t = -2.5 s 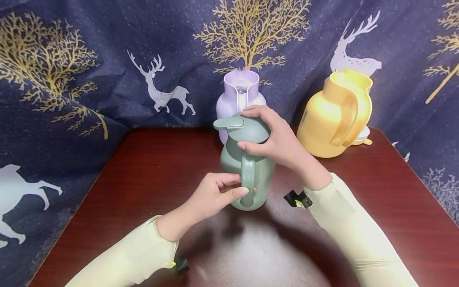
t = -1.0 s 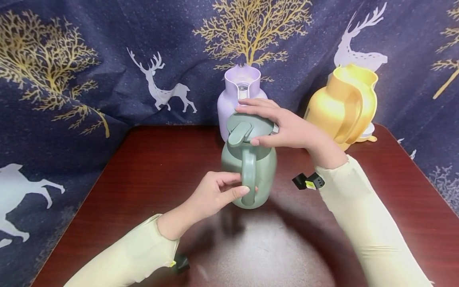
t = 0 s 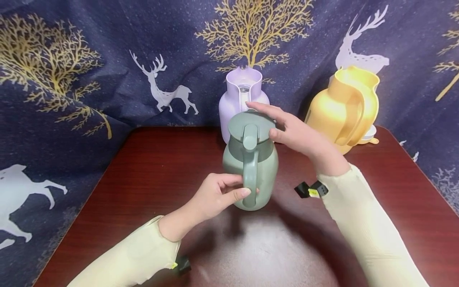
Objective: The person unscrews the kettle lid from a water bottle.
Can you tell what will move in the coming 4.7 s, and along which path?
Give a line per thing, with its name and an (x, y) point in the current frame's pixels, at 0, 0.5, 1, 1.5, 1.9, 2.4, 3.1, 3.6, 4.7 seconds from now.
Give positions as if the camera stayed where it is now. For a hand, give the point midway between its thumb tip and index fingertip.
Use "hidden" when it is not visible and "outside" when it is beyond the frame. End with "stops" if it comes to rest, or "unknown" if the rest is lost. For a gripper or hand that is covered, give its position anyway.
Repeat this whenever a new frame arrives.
right hand: (252, 119) (248, 130) (251, 128) (248, 131) (255, 128) (252, 123) (253, 126) (254, 127) (254, 122)

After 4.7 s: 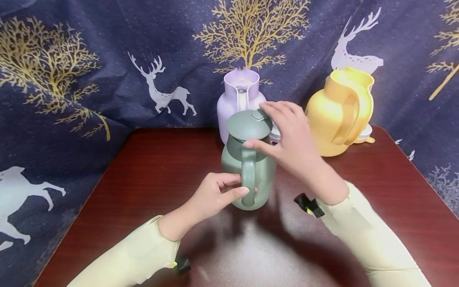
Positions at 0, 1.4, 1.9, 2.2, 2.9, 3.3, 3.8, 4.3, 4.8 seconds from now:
green kettle lid with white stopper: (250, 125) (249, 125) (249, 125) (248, 125) (256, 115) (265, 109) (285, 119) (300, 133) (310, 150)
right hand: (251, 122) (249, 125) (248, 124) (249, 124) (257, 108) (266, 99) (283, 110) (300, 128) (312, 149)

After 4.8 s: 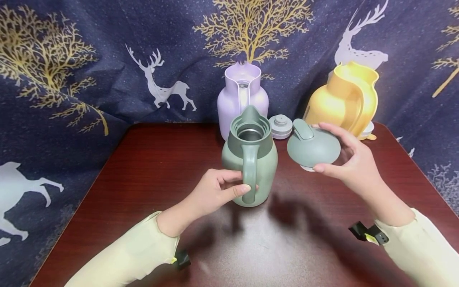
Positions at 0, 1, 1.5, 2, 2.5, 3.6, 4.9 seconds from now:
green thermos kettle: (250, 161) (250, 160) (250, 161) (250, 160) (250, 161) (248, 162) (219, 157)
green kettle lid with white stopper: (313, 147) (308, 177) (313, 180) (309, 184) (298, 189) (298, 191) (259, 184)
left hand: (252, 186) (253, 186) (252, 185) (252, 185) (251, 186) (253, 193) (217, 182)
right hand: (315, 147) (305, 176) (306, 181) (299, 188) (293, 192) (301, 193) (262, 185)

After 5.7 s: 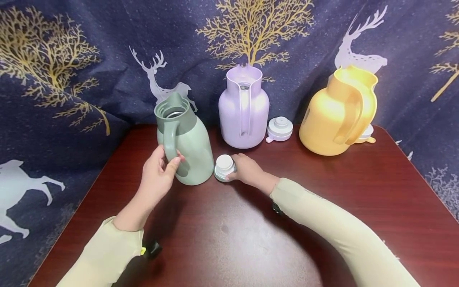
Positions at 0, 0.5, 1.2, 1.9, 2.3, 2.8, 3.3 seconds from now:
green thermos kettle: (184, 142) (172, 130) (165, 116) (165, 112) stops
green kettle lid with white stopper: (225, 168) (212, 157) (203, 140) (202, 132) stops
left hand: (177, 156) (160, 140) (153, 119) (154, 114) stops
right hand: (228, 170) (215, 158) (205, 141) (206, 135) stops

